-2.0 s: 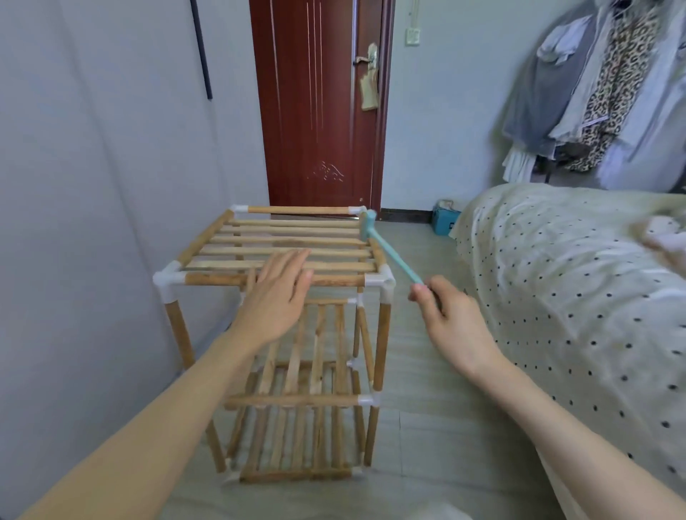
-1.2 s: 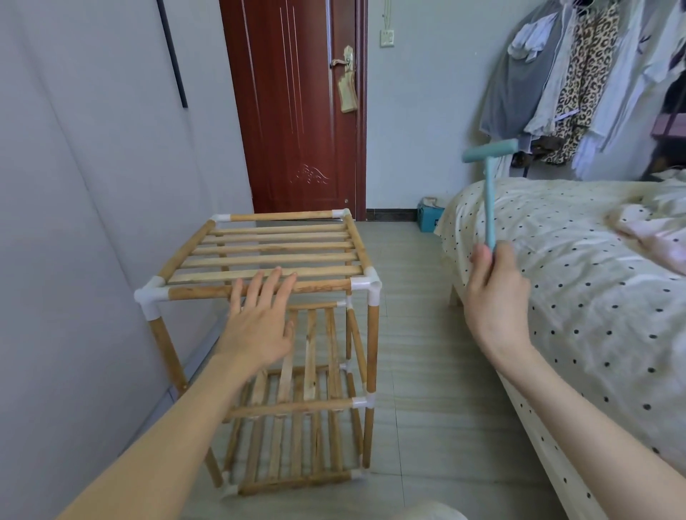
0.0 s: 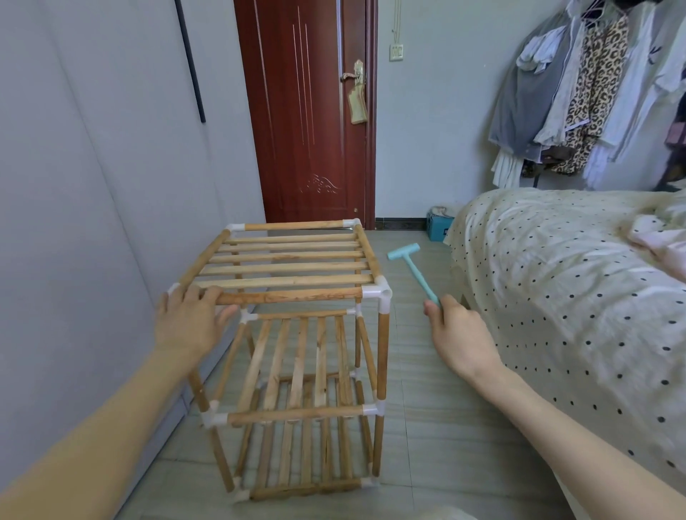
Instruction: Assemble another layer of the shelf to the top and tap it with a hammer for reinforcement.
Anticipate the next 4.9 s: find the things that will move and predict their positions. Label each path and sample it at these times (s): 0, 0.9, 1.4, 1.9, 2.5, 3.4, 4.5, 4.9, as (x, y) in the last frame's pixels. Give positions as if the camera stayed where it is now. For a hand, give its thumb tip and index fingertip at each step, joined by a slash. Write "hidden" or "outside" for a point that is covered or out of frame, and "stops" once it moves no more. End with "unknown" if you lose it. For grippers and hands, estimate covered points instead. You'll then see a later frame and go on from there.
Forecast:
wooden slatted shelf rack: (292, 352) (277, 358) (279, 361) (279, 364) (277, 364) (280, 364) (287, 365) (270, 369)
small teal hammer: (416, 271) (384, 281) (488, 178) (426, 199) (421, 251) (445, 301) (419, 283) (411, 275)
left hand: (237, 300)/(220, 293) (278, 307)/(282, 290) (299, 297)/(302, 285) (300, 300)/(303, 287) (299, 299)/(300, 286) (297, 300)/(299, 286) (323, 286)/(312, 289) (296, 284)/(308, 281)
right hand: (427, 299)/(434, 316) (405, 308)/(402, 320) (460, 238)/(448, 269) (437, 240)/(429, 278) (430, 288)/(435, 321) (436, 333)/(426, 346) (431, 305)/(414, 319) (416, 305)/(403, 308)

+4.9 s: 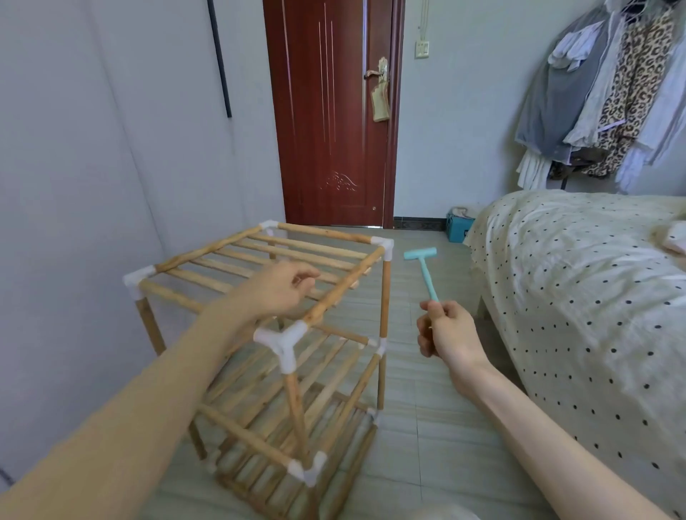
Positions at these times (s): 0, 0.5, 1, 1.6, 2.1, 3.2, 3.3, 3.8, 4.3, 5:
wooden slatted shelf rack: (284, 359) (291, 360) (316, 350) (318, 352) (318, 350) (318, 347) (319, 348) (319, 348) (317, 353) (316, 354)
small teal hammer: (427, 273) (407, 261) (478, 233) (442, 288) (552, 260) (534, 310) (485, 302) (474, 302) (338, 252) (396, 249)
left hand: (313, 278)/(324, 276) (330, 274)/(327, 281) (365, 324)/(375, 265) (367, 332)/(379, 269) (368, 330)/(379, 268) (362, 329)/(380, 269) (364, 330)/(381, 269) (351, 329)/(376, 269) (240, 299)/(244, 294) (314, 309)/(320, 291)
right hand: (431, 304)/(418, 306) (418, 291)/(402, 301) (478, 271)/(475, 286) (474, 296)/(472, 319) (541, 286)/(523, 294) (505, 323)/(499, 333) (473, 328)/(464, 343) (459, 332)/(454, 346) (349, 289)/(354, 271) (405, 277)/(397, 288)

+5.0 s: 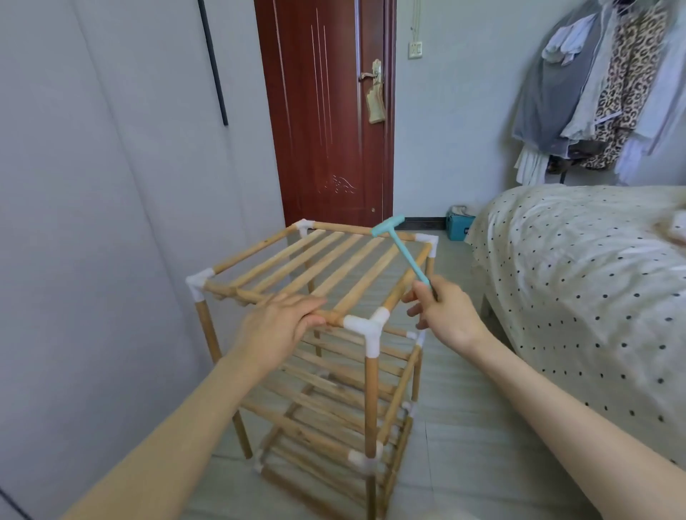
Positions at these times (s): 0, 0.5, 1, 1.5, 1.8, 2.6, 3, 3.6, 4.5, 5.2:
wooden slatted shelf rack: (327, 359) (349, 357) (348, 357) (349, 355) (349, 355) (352, 354) (352, 354) (349, 346) (340, 341) (338, 343)
small teal hammer: (404, 250) (476, 239) (472, 294) (598, 225) (548, 246) (534, 316) (493, 310) (482, 384) (465, 434) (477, 447)
left hand: (323, 313)/(328, 295) (393, 311)/(393, 268) (386, 316)/(394, 266) (388, 318)/(396, 266) (386, 321)/(395, 266) (386, 324)/(395, 268) (384, 324)/(396, 268) (376, 382)/(389, 331) (358, 446)/(356, 410) (336, 434)/(331, 418)
right hand: (414, 278)/(406, 289) (508, 255)/(500, 265) (499, 306)/(496, 329) (547, 285)/(542, 306) (530, 299)/(525, 325) (520, 347)/(513, 361) (503, 346)/(500, 358) (495, 413)/(492, 431) (476, 472)/(474, 473) (476, 473)/(472, 479)

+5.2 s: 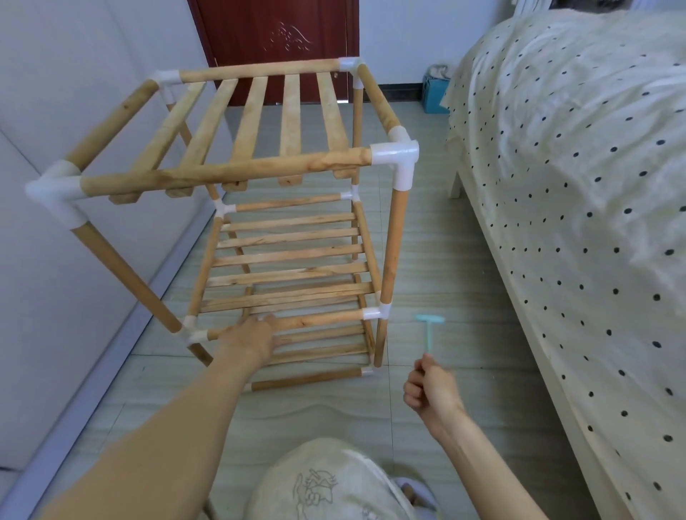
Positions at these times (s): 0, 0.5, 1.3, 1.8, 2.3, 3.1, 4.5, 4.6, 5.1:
wooden slatted shelf rack: (273, 234) (301, 241) (309, 239) (302, 237) (294, 251) (278, 227) (286, 228) stops
small teal hammer: (430, 333) (429, 309) (443, 261) (418, 301) (364, 294) (438, 286) (472, 323) (438, 321) (493, 346)
left hand: (276, 333)/(273, 315) (349, 303)/(339, 309) (355, 308)/(342, 287) (365, 343)/(362, 309) (261, 361)/(268, 327) (352, 312)/(342, 301) (324, 330)/(332, 294) stops
right hand: (426, 357)/(421, 364) (426, 335)/(418, 348) (434, 284)/(423, 288) (413, 319)/(402, 333) (359, 313)/(349, 318) (433, 311)/(420, 326) (457, 345)/(453, 360) (449, 346)/(446, 363) (443, 351)/(438, 364)

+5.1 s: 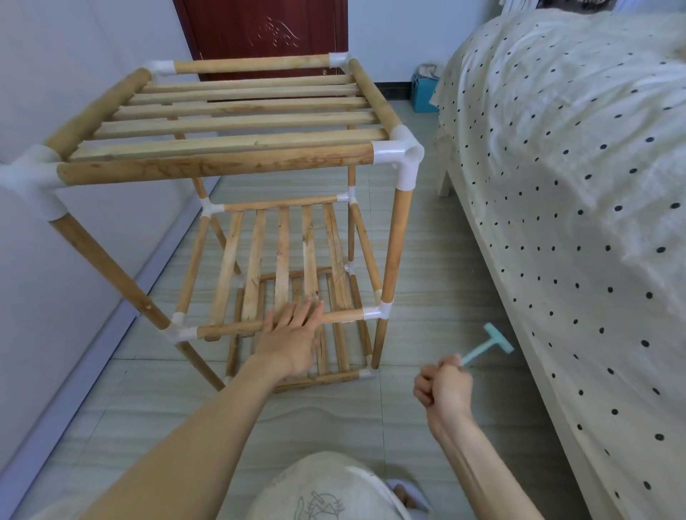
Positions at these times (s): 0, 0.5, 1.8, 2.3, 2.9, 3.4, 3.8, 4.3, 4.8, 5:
wooden slatted shelf rack: (270, 227) (272, 229) (287, 237) (286, 237) (274, 245) (266, 261) (263, 244) (237, 230) (250, 242) (250, 241)
small teal hammer: (483, 346) (415, 300) (432, 275) (410, 278) (422, 312) (359, 301) (352, 279) (412, 312) (446, 321) (398, 325)
left hand: (313, 333)/(320, 295) (285, 323)/(263, 308) (334, 322)/(333, 294) (334, 322)/(333, 294) (324, 343)/(323, 302) (230, 371)/(239, 365) (267, 359)/(263, 320) (310, 321)/(285, 312) (317, 343)/(315, 299) (315, 346)/(314, 301)
right hand: (433, 352)/(428, 366) (404, 327)/(385, 337) (413, 300)/(406, 304) (409, 305)/(401, 302) (409, 334)/(393, 343) (346, 327)/(335, 330) (338, 302)/(330, 308) (409, 351)/(397, 359) (438, 357)/(428, 361) (420, 359)/(407, 361)

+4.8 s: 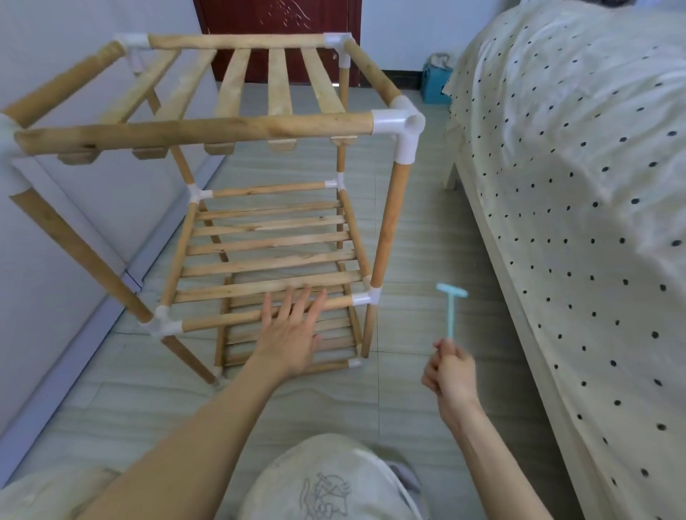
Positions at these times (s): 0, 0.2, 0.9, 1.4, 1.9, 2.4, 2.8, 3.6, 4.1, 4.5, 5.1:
wooden slatted shelf rack: (259, 220) (259, 219) (259, 220) (260, 219) (260, 224) (257, 229) (250, 225) (253, 239) (257, 244) (265, 255) (273, 258)
small teal hammer: (451, 309) (403, 312) (409, 315) (431, 313) (407, 315) (398, 274) (409, 266) (418, 264) (413, 302) (455, 316) (394, 318)
left hand: (322, 325)/(322, 281) (319, 328)/(321, 283) (319, 330)/(321, 285) (321, 328)/(321, 283) (319, 316)/(326, 282) (310, 316)/(311, 302) (319, 301)/(327, 273) (332, 284)/(335, 263) (337, 277)/(336, 252) (346, 270)/(351, 245) (345, 270)/(350, 245)
right hand: (442, 344)/(432, 347) (423, 346)/(411, 347) (423, 351)/(412, 353) (425, 351)/(410, 352) (414, 345)/(394, 353) (395, 299)/(380, 307) (404, 292)/(391, 298) (398, 289)/(386, 292) (400, 319)/(389, 327) (428, 323)/(419, 330) (376, 331)/(367, 330)

